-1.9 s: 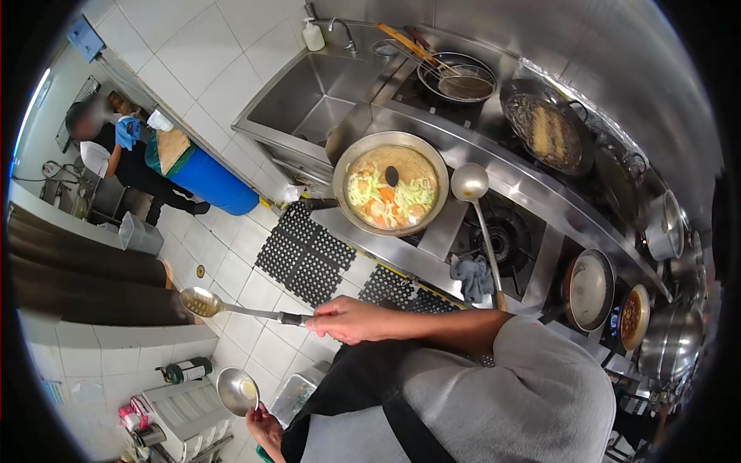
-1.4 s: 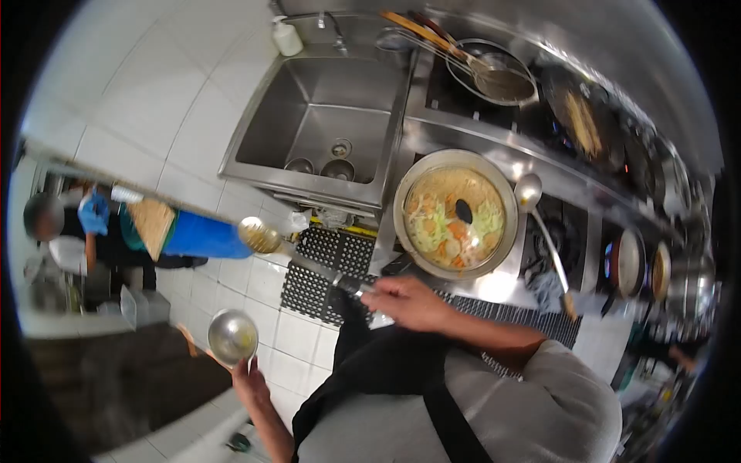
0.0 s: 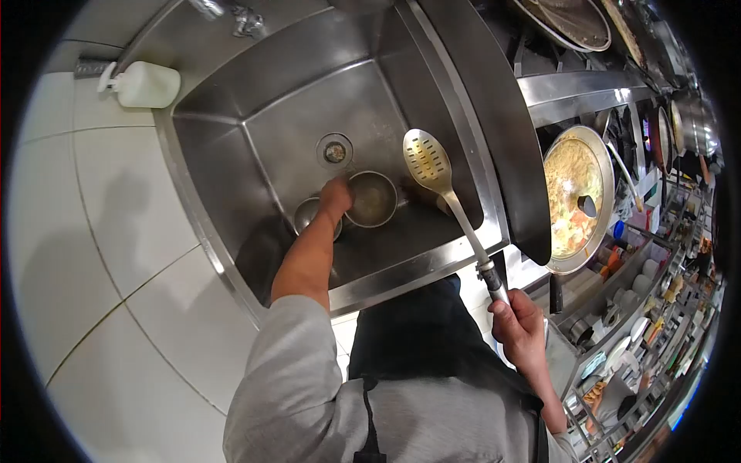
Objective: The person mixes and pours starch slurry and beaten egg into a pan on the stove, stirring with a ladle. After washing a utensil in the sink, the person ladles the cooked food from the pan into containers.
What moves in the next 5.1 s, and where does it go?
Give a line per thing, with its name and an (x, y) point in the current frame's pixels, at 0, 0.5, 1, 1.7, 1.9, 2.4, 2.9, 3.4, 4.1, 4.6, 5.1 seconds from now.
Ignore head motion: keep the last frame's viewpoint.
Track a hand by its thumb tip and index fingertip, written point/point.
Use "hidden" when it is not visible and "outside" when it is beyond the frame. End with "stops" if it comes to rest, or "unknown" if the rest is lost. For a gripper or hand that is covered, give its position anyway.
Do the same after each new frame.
slotted metal spoon: (455, 208) (422, 185) (343, 120) (288, 93) (285, 82) (290, 110) (298, 115) (293, 115) (288, 83) (304, 114) (297, 85)
small steel bowl with egg residue: (370, 199) (298, 228) stops
left hand: (347, 190)/(346, 183) (302, 144)/(296, 143) (233, 29)/(231, 27) (202, 104)/(219, 104) (226, 112)/(244, 111) (256, 70)/(278, 74) (241, 64)/(265, 66) (262, 63)/(281, 72) (302, 69)/(325, 92) (267, 60)/(277, 63) (331, 80)/(340, 107)
right hand: (497, 302)/(495, 317) (476, 290)/(480, 308) (415, 220)/(432, 231) (343, 158)/(357, 164) (345, 145)/(359, 145) (332, 176)/(347, 175) (350, 165)/(330, 194) (327, 168)/(318, 193) (338, 142)/(323, 168) (349, 184)/(363, 167) (338, 162)/(347, 146)

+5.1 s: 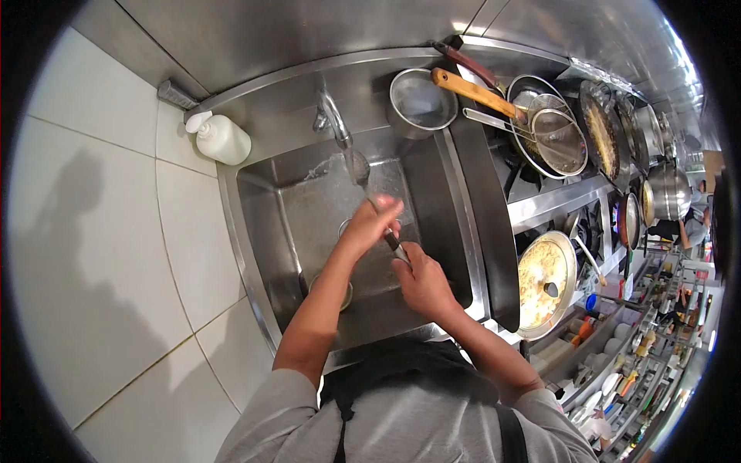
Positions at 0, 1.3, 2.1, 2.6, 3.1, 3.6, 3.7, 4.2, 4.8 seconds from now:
slotted metal spoon: (372, 200) (529, 384) (558, 395) (618, 306) (638, 295) (686, 308) (686, 314) (661, 299) (679, 313)
left hand: (396, 203)/(393, 219) (564, 399)/(555, 388) (534, 400)/(531, 393) (580, 340)/(573, 332) (595, 319)/(588, 316) (606, 308)/(601, 308) (607, 305)/(602, 305) (616, 278)/(613, 279) (631, 267)/(628, 268)
right hand: (398, 263)/(402, 252) (515, 414)/(511, 418) (540, 417)/(534, 419) (612, 335)/(609, 337) (626, 320)/(620, 323) (674, 318)/(669, 319) (677, 321)/(672, 320) (657, 306)/(653, 306) (677, 312)/(677, 310)

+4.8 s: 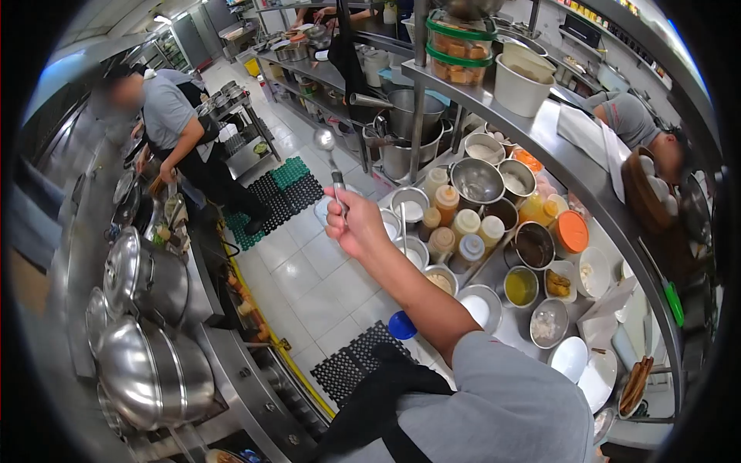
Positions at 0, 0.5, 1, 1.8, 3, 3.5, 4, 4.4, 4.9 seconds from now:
slotted metal spoon: (333, 169) (382, 129) hidden hidden hidden hidden hidden hidden hidden
left hand: (330, 413)/(334, 415) (312, 380)/(317, 384) (303, 393)/(310, 396) outside outside outside outside outside outside
right hand: (339, 191)/(329, 192) (359, 146)/(359, 144) (397, 89)/(385, 99) (341, 440)/(333, 426) outside unknown

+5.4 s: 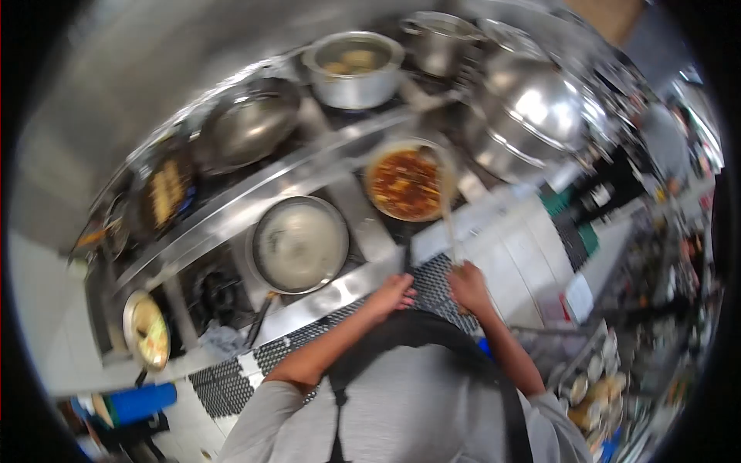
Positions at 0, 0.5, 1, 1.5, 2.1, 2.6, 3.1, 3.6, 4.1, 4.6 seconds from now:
long metal ladle with wooden handle: (448, 220) (442, 236) (450, 219) (445, 220) (447, 227) (451, 224) (437, 230) (464, 216) (452, 236) (460, 211)
left hand: (410, 275)/(412, 283) (410, 276)/(413, 279) (412, 252)/(415, 265) (417, 252)/(414, 266) (416, 255)/(413, 269) (421, 255)/(419, 267) stops
right hand: (449, 276)/(452, 272) (445, 289)/(446, 289) (472, 292)/(479, 283) (455, 271)/(453, 268) (475, 288)/(476, 282) (463, 275)/(465, 277) (462, 289)/(462, 283) (478, 269)/(484, 266) (475, 287)/(481, 288) (478, 266)/(484, 264)

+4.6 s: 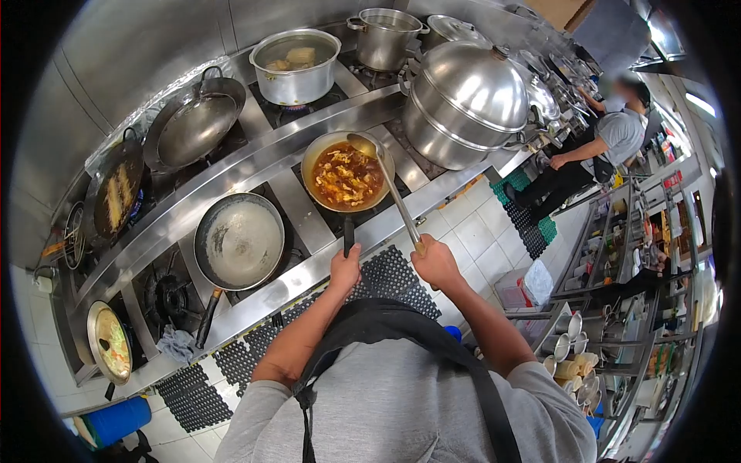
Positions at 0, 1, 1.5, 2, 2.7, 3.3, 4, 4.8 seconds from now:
long metal ladle with wooden handle: (395, 197) (397, 192) (377, 218) (396, 197) (408, 195) (416, 204) (418, 226) (393, 222)
left hand: (357, 244)/(359, 255) (359, 243)/(359, 257) (355, 241)/(360, 256) (343, 274)/(362, 290) (349, 269)/(348, 271) (344, 267)/(344, 268) (348, 268)/(358, 275) (361, 235)/(359, 245)
right hand: (417, 251)/(423, 248) (424, 250)/(432, 245) (399, 266)/(399, 268) (418, 259)/(427, 251) (431, 256)/(436, 244) (436, 260)/(442, 254) (428, 286)/(429, 271) (390, 270)/(391, 272)

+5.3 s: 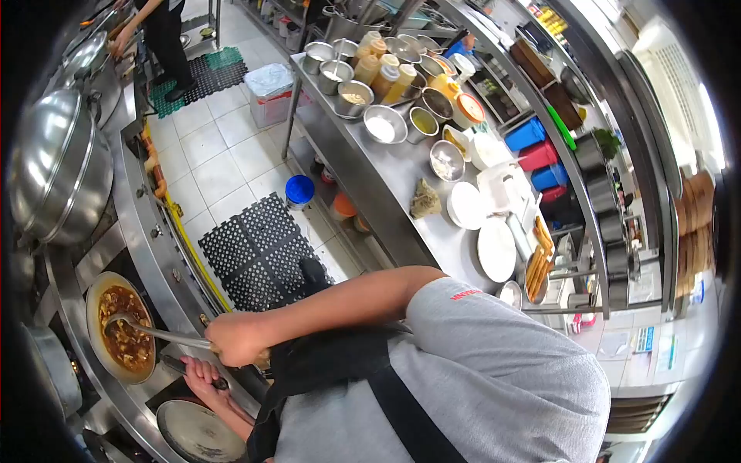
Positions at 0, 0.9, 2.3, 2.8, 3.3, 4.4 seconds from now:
long metal ladle with wooden handle: (168, 336) (402, 319) (443, 380) (497, 356) (549, 291) (511, 253)
black-handled pan of red-brown soup: (120, 328) (315, 301) (339, 328) (376, 293) (437, 238) (422, 215)
left hand: (186, 361)/(185, 355) (403, 382)/(394, 385) (399, 412)/(391, 411) (435, 385)/(427, 387) (477, 332)/(471, 330) (470, 315)/(465, 313)
right hand: (230, 353)/(231, 348) (456, 348)/(450, 338) (494, 399)/(479, 395) (532, 362)/(517, 369) (566, 309)/(553, 314) (514, 294)/(509, 294)

